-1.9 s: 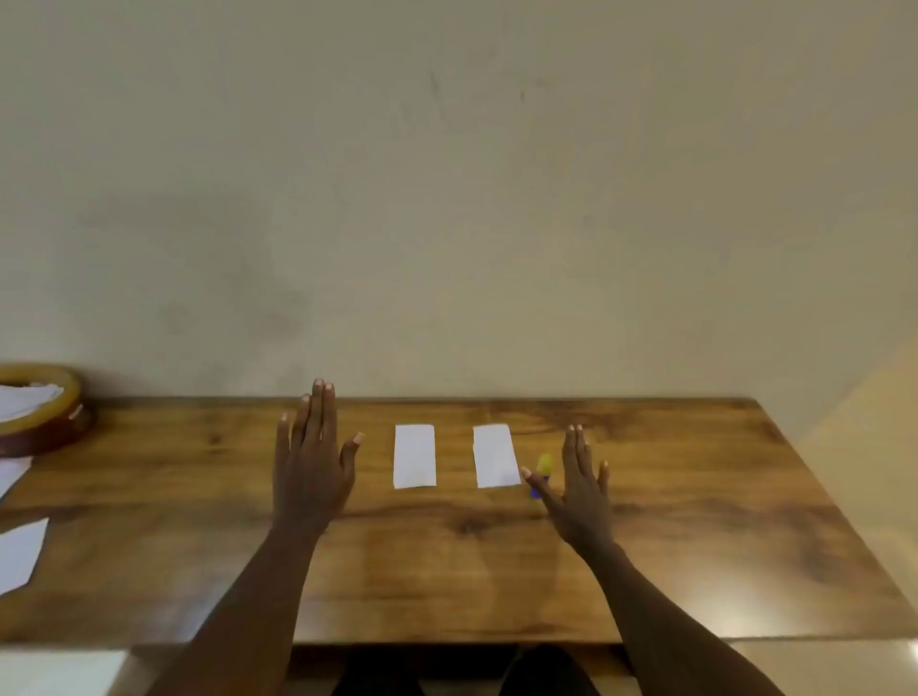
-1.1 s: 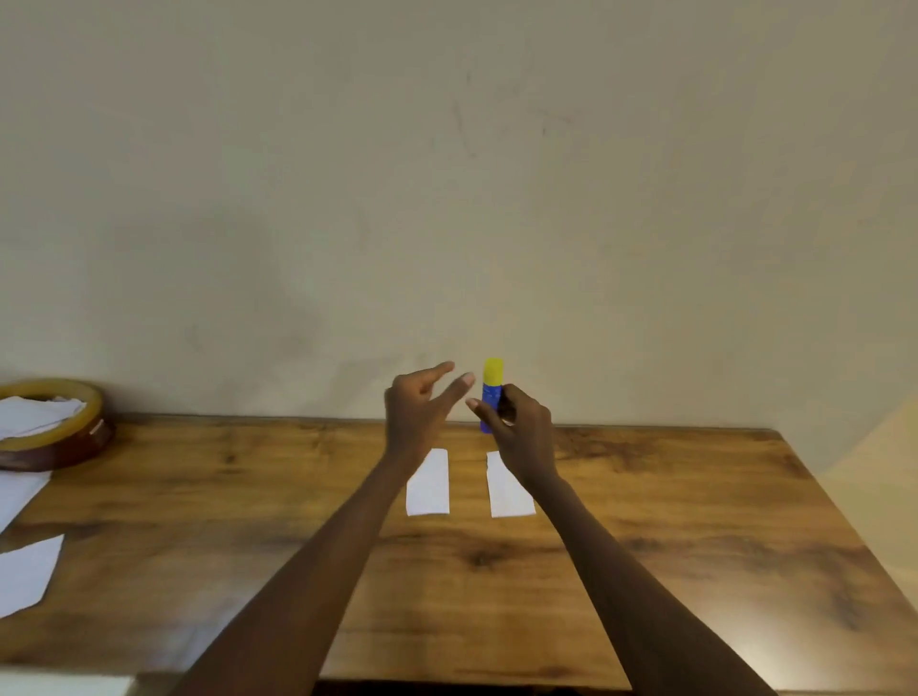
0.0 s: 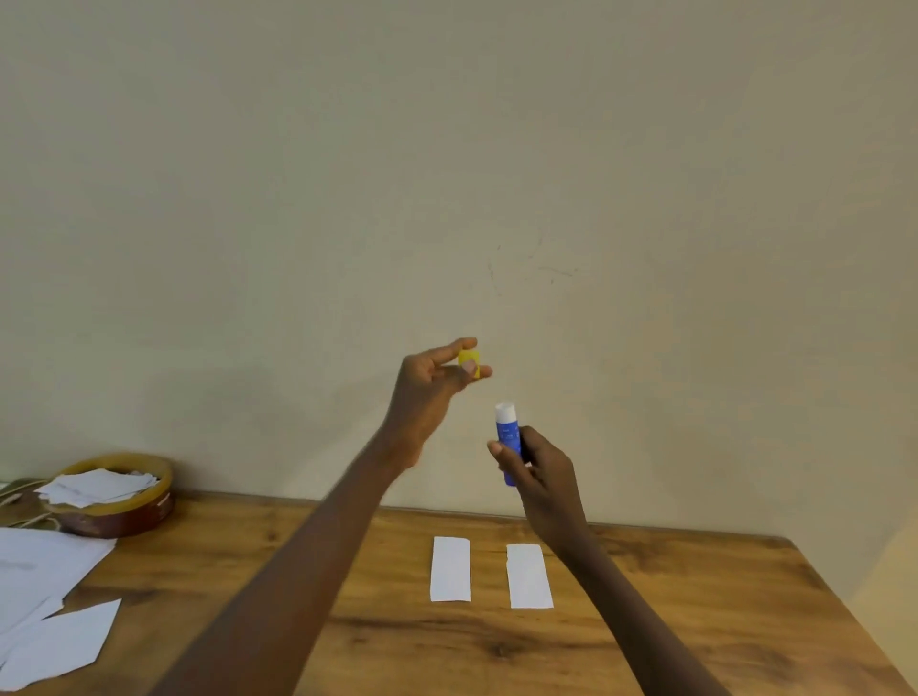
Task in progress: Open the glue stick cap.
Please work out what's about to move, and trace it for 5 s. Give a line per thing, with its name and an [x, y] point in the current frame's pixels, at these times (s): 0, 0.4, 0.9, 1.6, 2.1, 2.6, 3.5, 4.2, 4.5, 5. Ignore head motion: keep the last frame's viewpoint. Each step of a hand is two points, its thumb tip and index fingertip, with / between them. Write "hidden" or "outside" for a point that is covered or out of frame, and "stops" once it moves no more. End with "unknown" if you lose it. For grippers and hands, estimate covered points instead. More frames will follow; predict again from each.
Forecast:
blue glue stick: [509, 443] [499, 402] [490, 374] [507, 374] [512, 377] stops
yellow glue stick cap: [469, 362] [475, 390] [463, 365] [481, 364] [486, 366] stops
left hand: [479, 365]/[483, 348] [493, 388]/[505, 385] [487, 359]/[493, 365] [504, 360]/[507, 364] [507, 362]/[509, 367] [506, 362]/[509, 367] [513, 364]/[510, 366] stops
right hand: [490, 442]/[494, 448] [486, 407]/[484, 409] [486, 406]/[487, 403] [504, 403]/[501, 400] [524, 402]/[499, 406] [507, 403]/[502, 400] [528, 405]/[501, 405] [521, 404]/[503, 404] [519, 406]/[494, 409] [507, 409]/[501, 407]

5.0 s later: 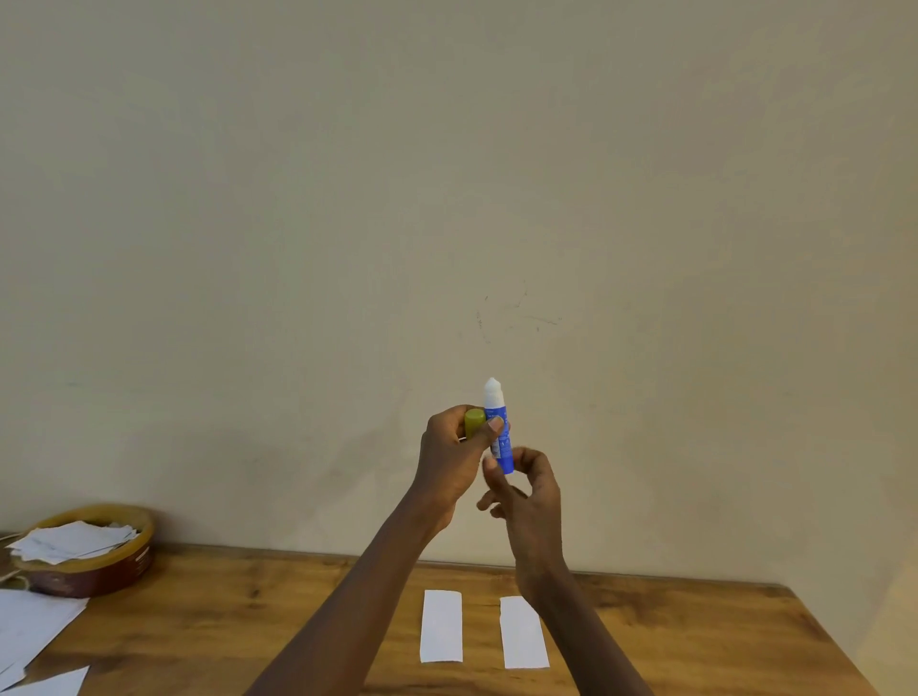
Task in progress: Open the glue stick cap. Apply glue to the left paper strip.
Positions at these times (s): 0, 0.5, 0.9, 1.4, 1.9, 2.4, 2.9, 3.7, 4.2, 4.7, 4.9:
blue glue stick: [498, 431] [500, 434] [498, 450] [474, 550] [452, 604] [466, 647] [452, 620] [441, 646] [453, 630] [450, 649] [454, 636]
yellow glue stick cap: [475, 420] [478, 425] [475, 441] [458, 557] [403, 628] [380, 660] stops
white paper strip: [442, 626] [442, 626] [442, 626] [442, 626] [436, 614] [440, 666] [435, 666] [433, 669] [436, 667] [434, 640] [434, 645]
left hand: [497, 417]/[498, 420] [500, 420]/[498, 421] [496, 438]/[500, 441] [471, 558]/[481, 566] [416, 615]/[421, 624] [404, 663]/[379, 646] [427, 659]/[363, 627] [421, 670]/[376, 641] [426, 669]/[376, 639] [419, 667]/[379, 641] [414, 657]/[376, 640]
right hand: [495, 457]/[488, 456] [514, 458]/[487, 462] [513, 471]/[473, 482] [470, 579]/[461, 542] [428, 634]/[434, 614] [441, 692]/[447, 648] [430, 615]/[436, 612] [421, 647]/[421, 635] [445, 622]/[456, 605] [428, 669]/[440, 634] [440, 658]/[438, 620]

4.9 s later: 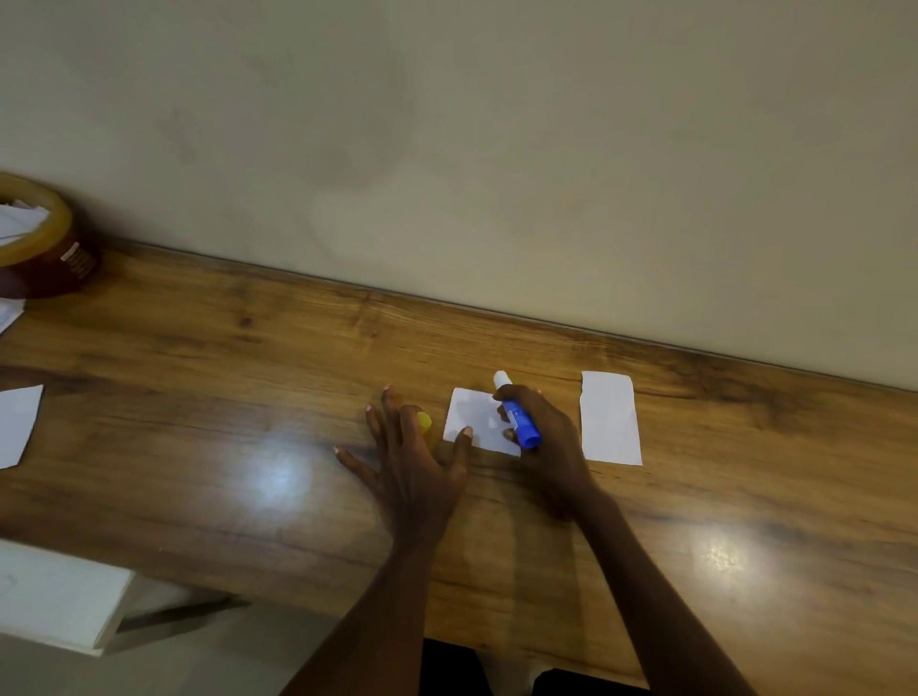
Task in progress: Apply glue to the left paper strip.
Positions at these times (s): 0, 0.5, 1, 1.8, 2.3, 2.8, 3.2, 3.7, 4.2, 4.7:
blue glue stick: [518, 413] [522, 397] [483, 427] [537, 399] [496, 411] [480, 421] [482, 417] [531, 393] [507, 402] [491, 385]
right hand: [497, 435]/[497, 392] [496, 394]/[494, 384] [463, 423]/[472, 421] [518, 390]/[541, 380] [479, 436]/[479, 396] [460, 411]/[467, 389] [465, 415]/[472, 410] [507, 389]/[530, 372] [498, 424]/[497, 382] [461, 413]/[479, 384]

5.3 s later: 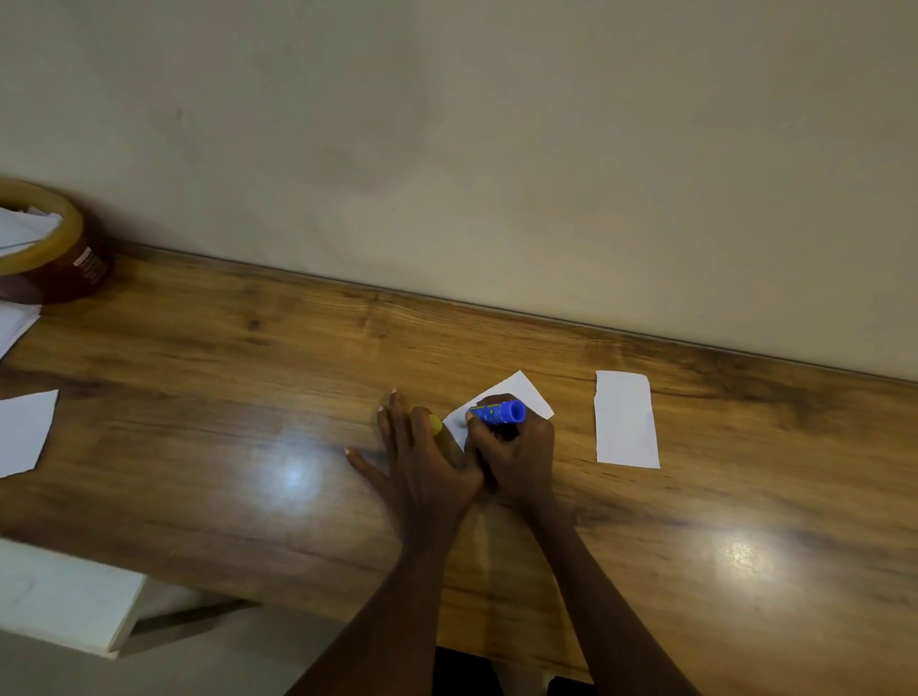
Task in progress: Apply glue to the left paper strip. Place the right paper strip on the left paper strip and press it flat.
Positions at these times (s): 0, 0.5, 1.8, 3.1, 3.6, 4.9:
blue glue stick: [498, 413] [534, 402] [547, 414] [706, 449] [851, 496] [851, 516]
yellow glue stick cap: [435, 423] [436, 425] [433, 424] [422, 431] [781, 497] [761, 503]
white paper strip: [499, 410] [493, 416] [494, 419] [508, 434] stops
left hand: [468, 441]/[425, 408] [470, 440]/[427, 413] [461, 426]/[426, 412] [450, 422]/[433, 414] [785, 499]/[776, 445] [636, 451]/[615, 421]
right hand: [472, 418]/[482, 406] [509, 397]/[533, 383] [508, 430]/[534, 393] [687, 443]/[685, 420] [809, 501]/outside [617, 430]/[643, 428]

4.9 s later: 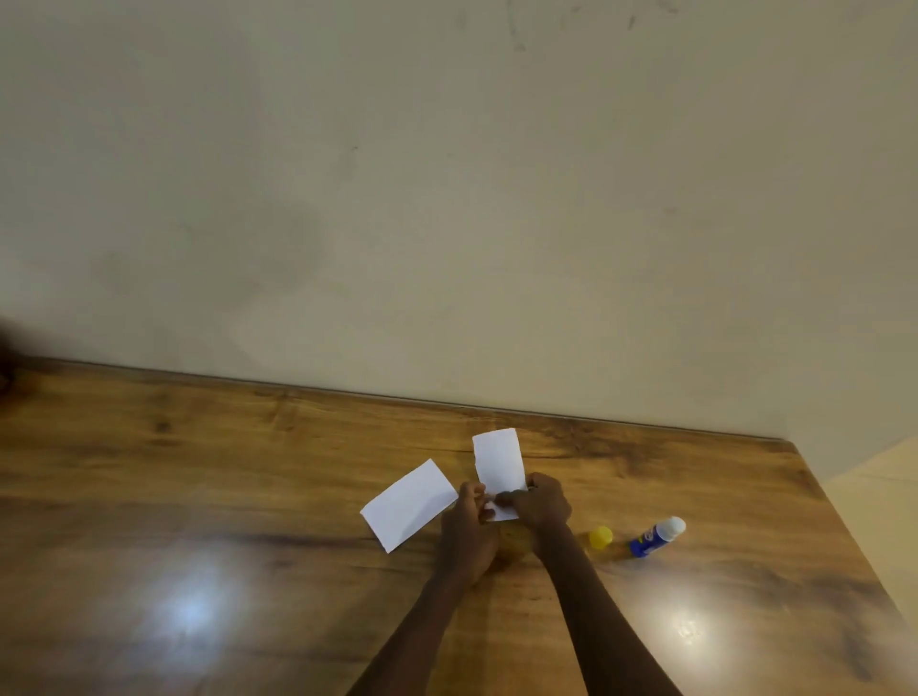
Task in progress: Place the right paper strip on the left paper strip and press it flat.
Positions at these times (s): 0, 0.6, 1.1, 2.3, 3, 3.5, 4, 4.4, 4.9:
white paper strip: [409, 505] [409, 505] hidden [416, 537] hidden hidden hidden hidden hidden
white paper strip with a ragged edge: [501, 472] [446, 488] [409, 504] [409, 508] [412, 514] [409, 515] [411, 513] [410, 514] [438, 506]
left hand: [504, 506]/[489, 483] [368, 551]/[354, 519] [388, 545]/[353, 511] [371, 550]/[358, 517] [379, 543]/[368, 520] [376, 544]/[368, 528] [370, 544]/[367, 517] [375, 544]/[365, 521] [374, 544]/[359, 514]
right hand: [492, 491]/[516, 488] [454, 463]/[438, 463] [416, 471]/[400, 471] [429, 479]/[414, 475] [388, 529]/[388, 495] [443, 545]/[450, 507] [386, 567]/[379, 545] [415, 518]/[418, 482] [454, 514]/[451, 484]

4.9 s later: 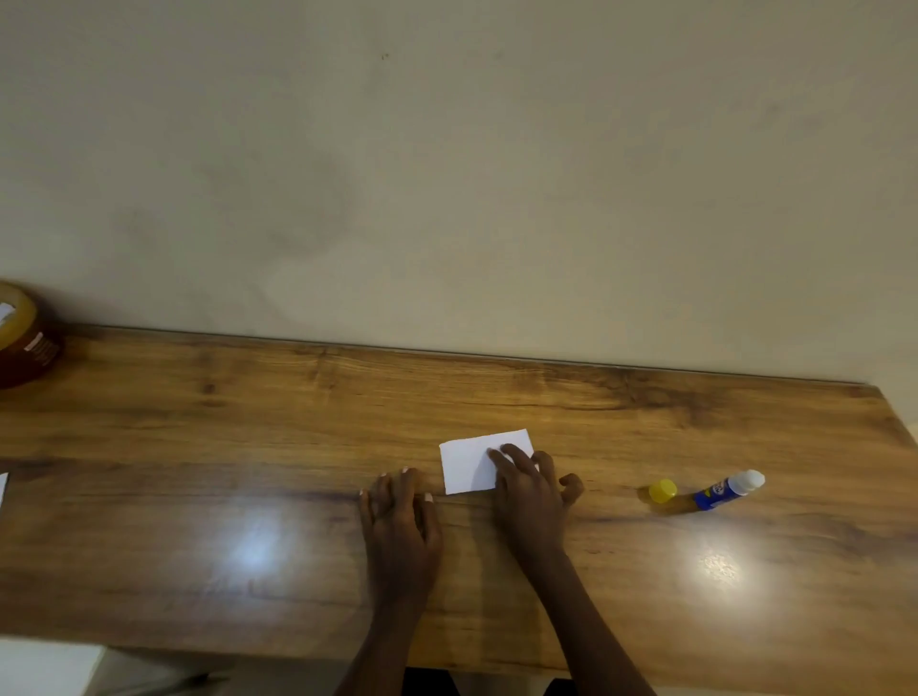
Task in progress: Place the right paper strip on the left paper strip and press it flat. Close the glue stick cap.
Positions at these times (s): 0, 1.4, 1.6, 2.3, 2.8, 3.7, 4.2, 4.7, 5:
blue glue stick: [727, 491] [724, 487] [703, 468] [651, 141] outside outside outside outside outside
yellow glue stick cap: [661, 491] [659, 489] [614, 458] [616, 118] outside outside outside hidden hidden
white paper strip with a ragged edge: [488, 461] [506, 451] [506, 451] [506, 451] [506, 451] [506, 451] hidden hidden hidden
left hand: [427, 500]/[409, 471] [671, 498]/[658, 456] [625, 465]/[616, 432] [670, 125]/[632, 98] outside outside outside unknown
right hand: [505, 469]/[500, 439] [698, 499]/[704, 482] [670, 476]/[675, 462] [602, 189]/[611, 173] [741, 75]/[653, 122] outside outside outside outside

